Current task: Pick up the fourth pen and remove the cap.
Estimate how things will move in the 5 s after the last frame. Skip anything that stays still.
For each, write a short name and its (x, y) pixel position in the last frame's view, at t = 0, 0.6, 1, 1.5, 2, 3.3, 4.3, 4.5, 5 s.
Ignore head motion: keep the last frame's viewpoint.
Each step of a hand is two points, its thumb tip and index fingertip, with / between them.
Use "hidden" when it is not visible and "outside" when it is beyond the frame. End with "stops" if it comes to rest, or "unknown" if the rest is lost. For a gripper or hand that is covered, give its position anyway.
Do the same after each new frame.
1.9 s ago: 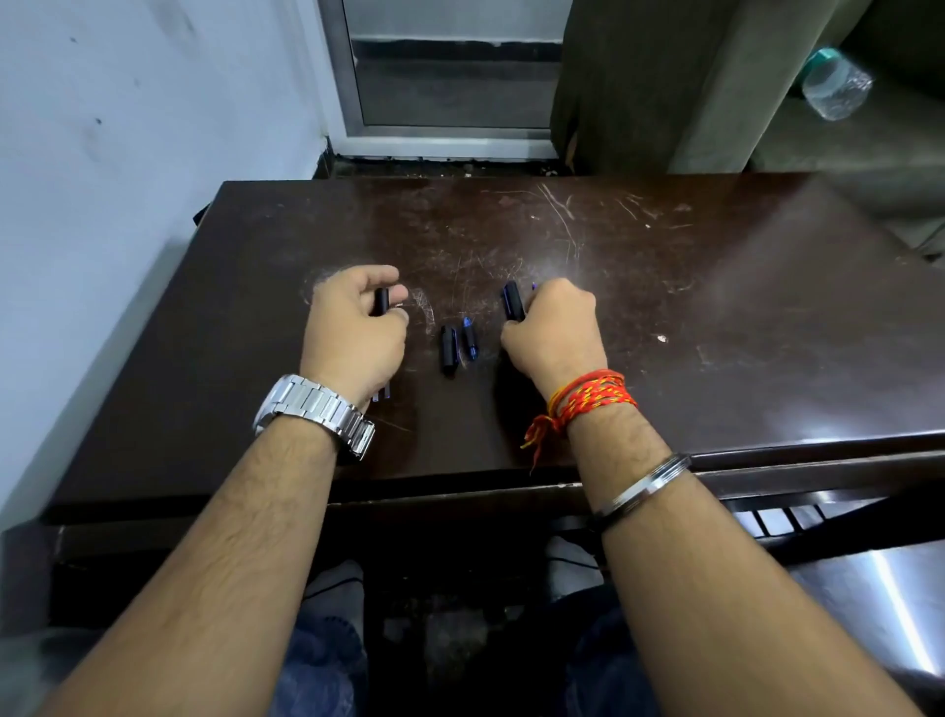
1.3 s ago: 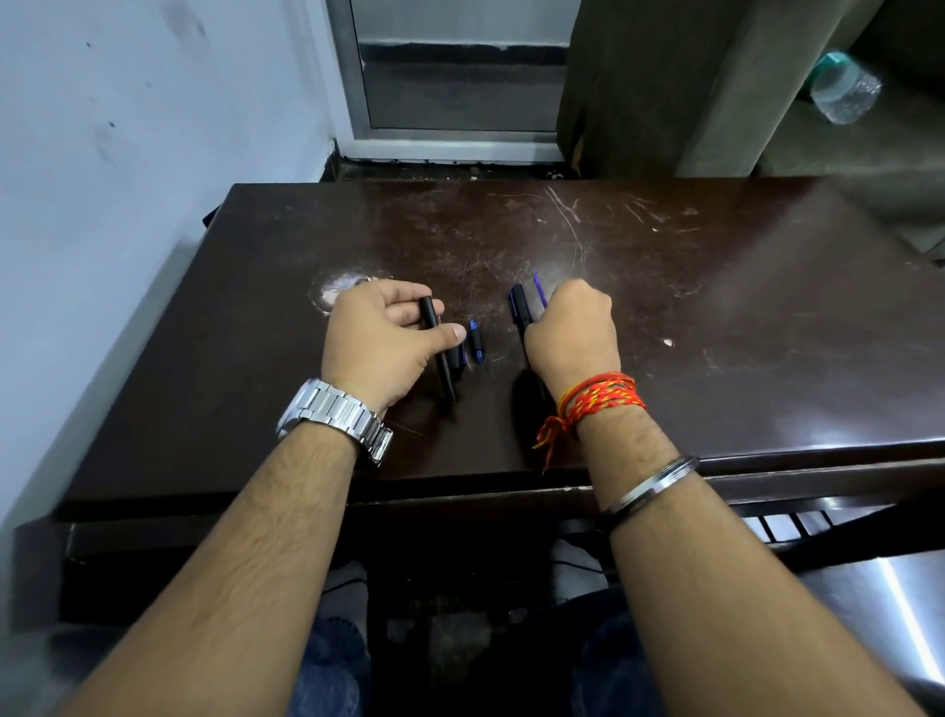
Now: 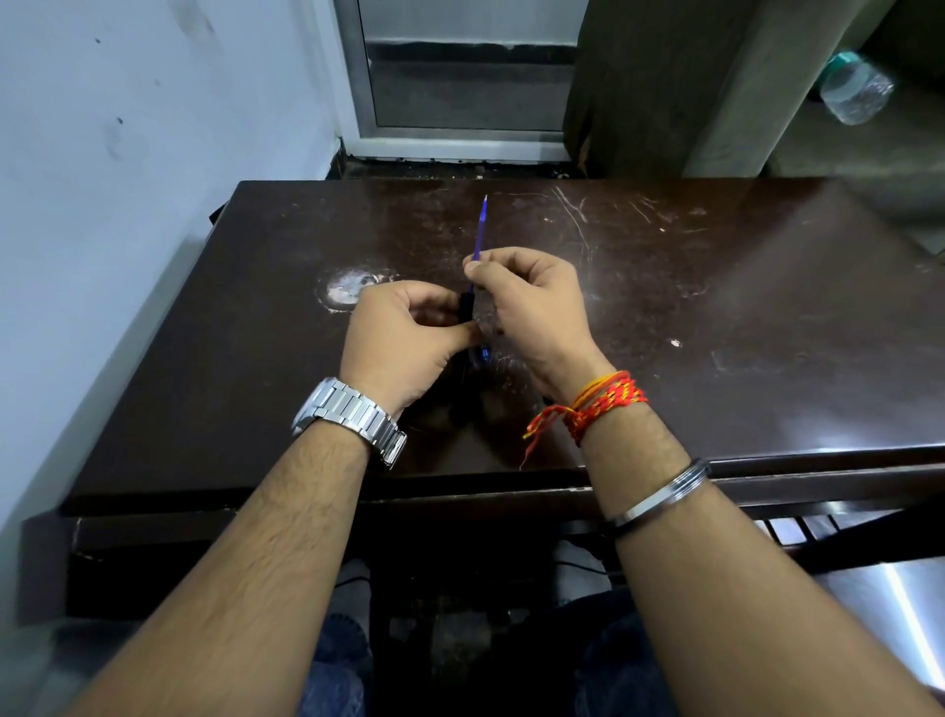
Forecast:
black pen barrel: (468, 334) (438, 324) (441, 333) (448, 332) (469, 352) (464, 335) stops
blue ink refill: (477, 257) (430, 252) (438, 265) (452, 274) (483, 296) hidden hidden hidden hidden
black pen grip with blue tip: (484, 350) (484, 350) (477, 333) (500, 258) (516, 230) (474, 260) stops
left hand: (491, 331)/(473, 312) (458, 300)/(430, 266) (462, 312)/(435, 280) (472, 326)/(451, 292) (500, 359)/(482, 320) (486, 340)/(475, 308) (478, 331)/(471, 298) stops
right hand: (468, 269)/(464, 271) (490, 271)/(481, 295) (484, 328)/(487, 331) (500, 266)/(491, 250) (517, 232)/(520, 216) (467, 263)/(467, 262) (461, 276)/(468, 258) stops

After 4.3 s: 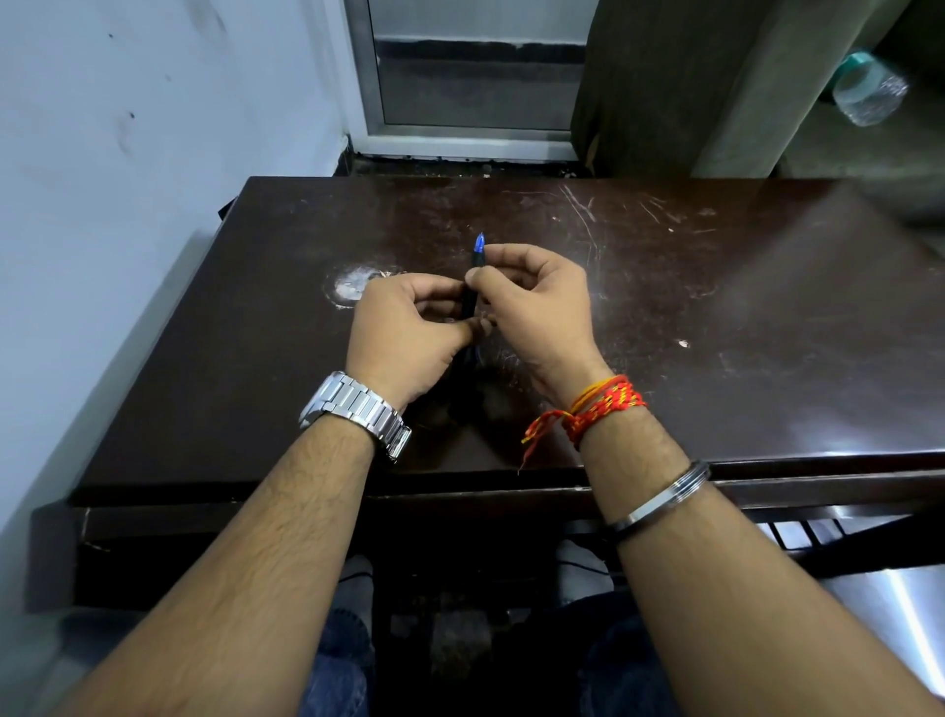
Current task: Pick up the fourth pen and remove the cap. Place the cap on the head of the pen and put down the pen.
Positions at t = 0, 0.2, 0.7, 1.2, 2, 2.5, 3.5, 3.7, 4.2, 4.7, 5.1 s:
black pen barrel: (467, 337) (468, 336) (468, 336) (468, 336) (471, 335) (472, 336) (467, 336) (468, 336) (457, 334) (438, 339) (458, 334)
black pen grip with blue tip: (477, 260) (479, 259) (480, 261) (480, 262) (476, 259) (477, 258) (472, 261) (474, 264) (462, 262) (437, 259) (462, 260)
black pen cap with blue clip: (469, 349) (469, 349) (469, 349) (469, 349) (469, 349) (469, 349) (469, 349) (469, 349) (469, 349) (467, 341) (510, 283)
left hand: (486, 329)/(479, 296) (490, 327)/(475, 295) (491, 329)/(476, 294) (494, 332)/(479, 298) (494, 322)/(471, 291) (496, 307)/(471, 283) (487, 317)/(465, 288) (485, 320)/(465, 289) (479, 312)/(455, 287) (454, 294)/(437, 278) (471, 306)/(462, 285)
right hand: (470, 274)/(477, 255) (460, 265)/(476, 261) (465, 271)/(474, 256) (466, 278)/(468, 264) (469, 276)/(464, 261) (468, 276)/(465, 262) (455, 277)/(460, 260) (454, 280)/(461, 262) (477, 256)/(475, 268) (458, 344)/(476, 340) (506, 280)/(493, 264)

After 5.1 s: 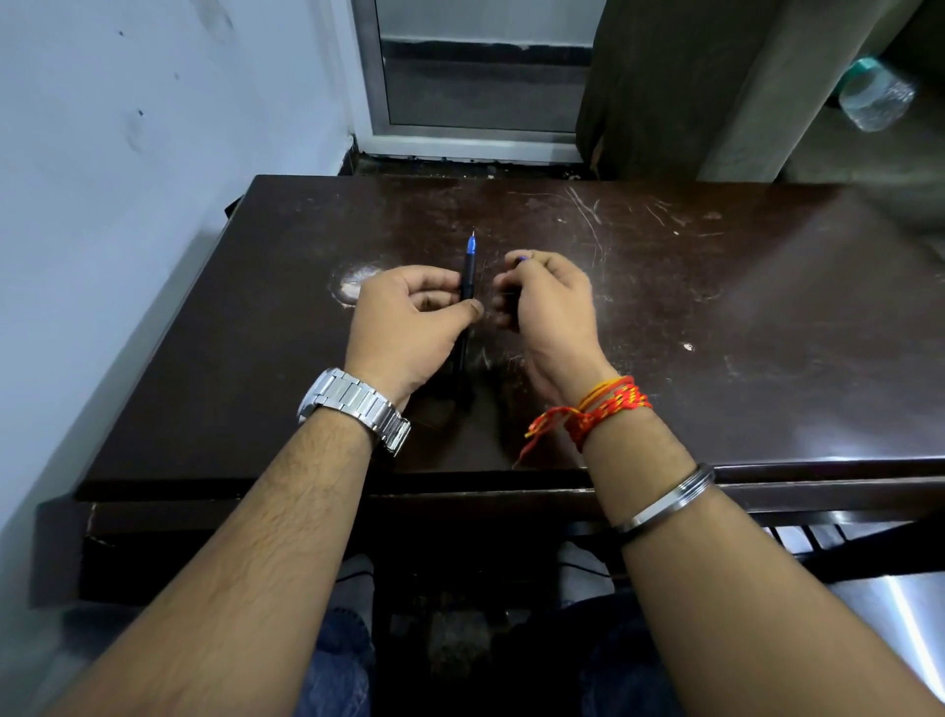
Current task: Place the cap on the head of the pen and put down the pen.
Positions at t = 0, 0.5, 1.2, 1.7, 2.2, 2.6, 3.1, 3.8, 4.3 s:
black pen barrel: (464, 334) (468, 350) (462, 354) (464, 352) (463, 353) (463, 360) (440, 296) (434, 336) (560, 317)
black pen grip with blue tip: (470, 260) (490, 285) hidden hidden hidden hidden hidden hidden hidden
black pen cap with blue clip: (517, 284) (531, 244) (495, 260) (501, 265) (502, 269) (500, 273) (461, 240) (456, 252) (571, 239)
left hand: (477, 306)/(468, 285) (491, 329)/(492, 307) (487, 320)/(491, 302) (471, 332)/(489, 320) (483, 329)/(499, 324) (482, 330)/(498, 323) (448, 296)/(451, 287) (453, 295)/(442, 291) (486, 306)/(463, 299)
right hand: (512, 281)/(500, 265) (522, 236)/(543, 225) (480, 253)/(494, 225) (494, 252)/(504, 234) (490, 261)/(506, 240) (485, 265)/(501, 246) (518, 243)/(534, 224) (448, 296)/(451, 311) (551, 271)/(559, 282)

